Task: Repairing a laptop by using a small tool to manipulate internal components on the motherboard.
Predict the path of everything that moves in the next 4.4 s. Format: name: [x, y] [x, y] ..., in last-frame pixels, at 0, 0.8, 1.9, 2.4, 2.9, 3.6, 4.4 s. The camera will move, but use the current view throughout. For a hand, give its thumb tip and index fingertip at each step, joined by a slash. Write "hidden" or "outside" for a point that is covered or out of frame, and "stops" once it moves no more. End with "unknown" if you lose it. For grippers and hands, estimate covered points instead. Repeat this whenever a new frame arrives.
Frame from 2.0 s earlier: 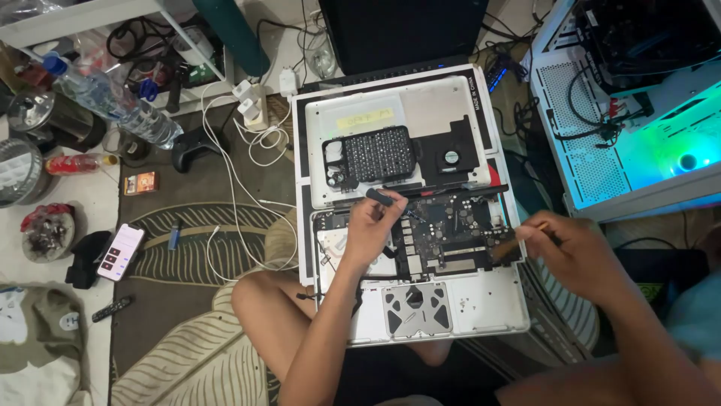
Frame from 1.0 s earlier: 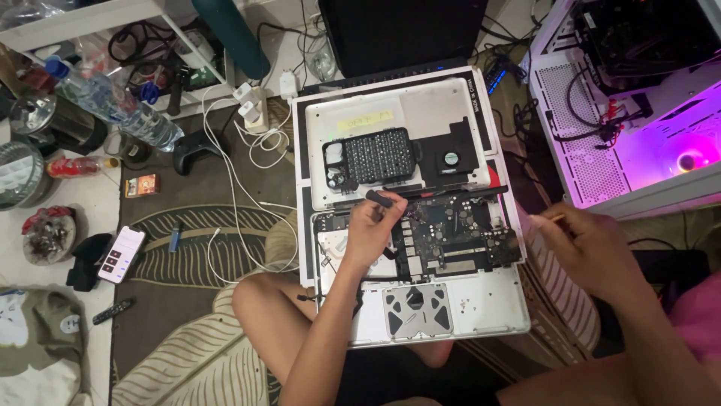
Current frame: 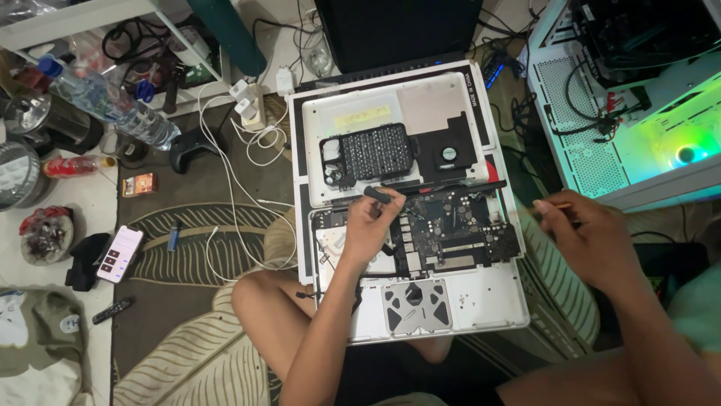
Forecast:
small orange-handled brush: [548, 209] [520, 228] [491, 232] [495, 232] [482, 244] [480, 246] [481, 237]
right hand: [547, 211]/[544, 209] [523, 226]/[523, 225] [501, 236]/[497, 233] [508, 230]/[505, 233] [494, 244]/[492, 246] [491, 240]/[486, 251] [488, 245]/[483, 243]

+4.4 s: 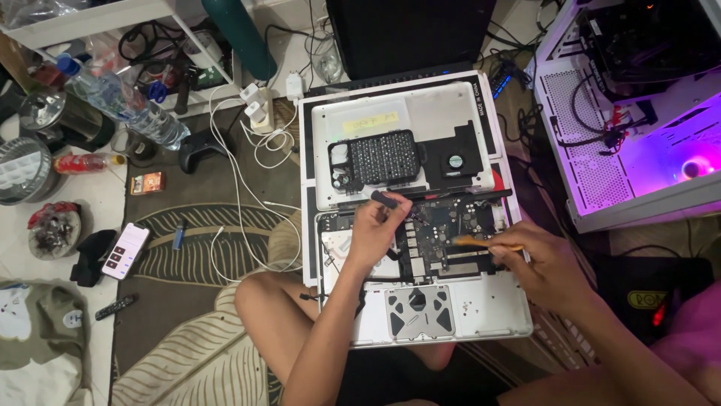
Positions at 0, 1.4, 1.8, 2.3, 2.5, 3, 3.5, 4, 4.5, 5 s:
small orange-handled brush: [487, 244] [477, 245] [476, 260] [478, 252] [476, 255] [471, 256] [458, 247] [456, 225] [459, 226] [478, 229]
right hand: [494, 252]/[489, 250] [487, 254]/[479, 252] [482, 261]/[478, 264] [484, 257]/[475, 257] [487, 255]/[478, 258] [478, 258]/[471, 260] [472, 261]/[461, 254] [469, 243]/[457, 227] [472, 240]/[457, 228] [493, 231]/[479, 230]

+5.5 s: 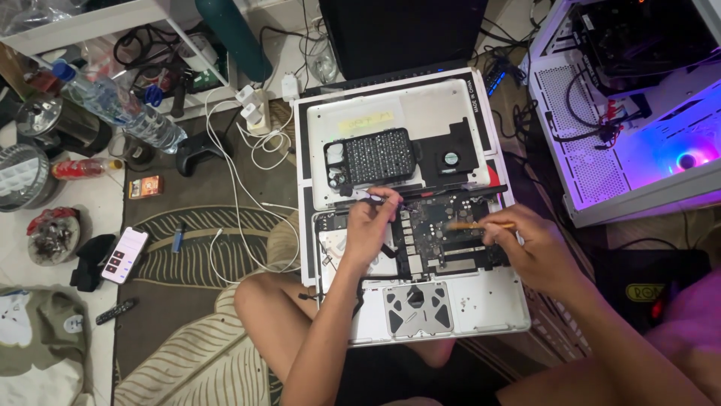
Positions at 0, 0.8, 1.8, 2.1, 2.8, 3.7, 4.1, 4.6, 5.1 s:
small orange-handled brush: [480, 226] [482, 231] [458, 245] [456, 242] [461, 246] [461, 243] [461, 229] [460, 237] [459, 241]
right hand: [490, 227]/[483, 229] [492, 223]/[486, 228] [465, 260]/[453, 247] [471, 254]/[450, 240] [478, 249]/[457, 246] [480, 245]/[458, 244] [481, 242]/[456, 232] [482, 243]/[458, 239] [484, 243]/[459, 242]

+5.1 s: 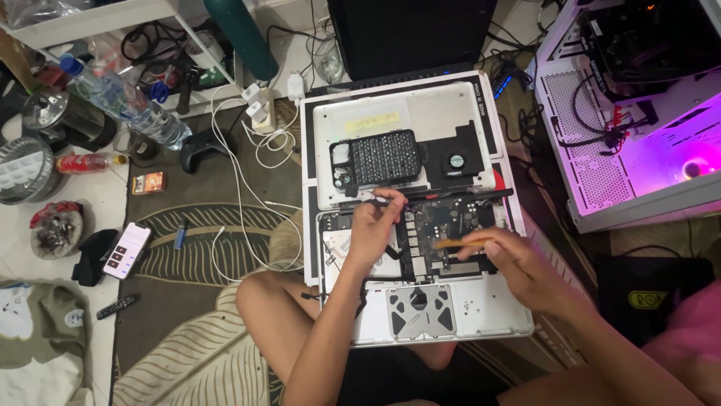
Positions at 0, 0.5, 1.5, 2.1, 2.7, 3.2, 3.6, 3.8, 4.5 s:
small orange-handled brush: [463, 244] [463, 246] [465, 239] [465, 235] [465, 237] [466, 238] [466, 229] [466, 231] [467, 236]

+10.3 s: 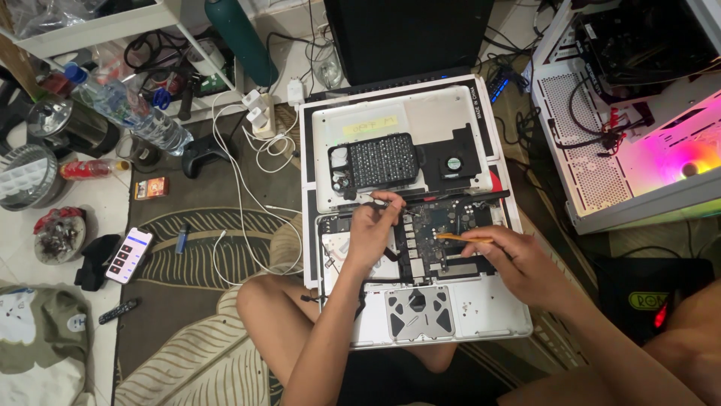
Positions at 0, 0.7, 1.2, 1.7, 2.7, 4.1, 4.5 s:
right hand: [485, 244]/[464, 239] [483, 249]/[467, 237] [484, 240]/[475, 235] [487, 238]/[489, 234] [489, 239]/[495, 237] [488, 241]/[495, 243] [489, 243]/[493, 244]

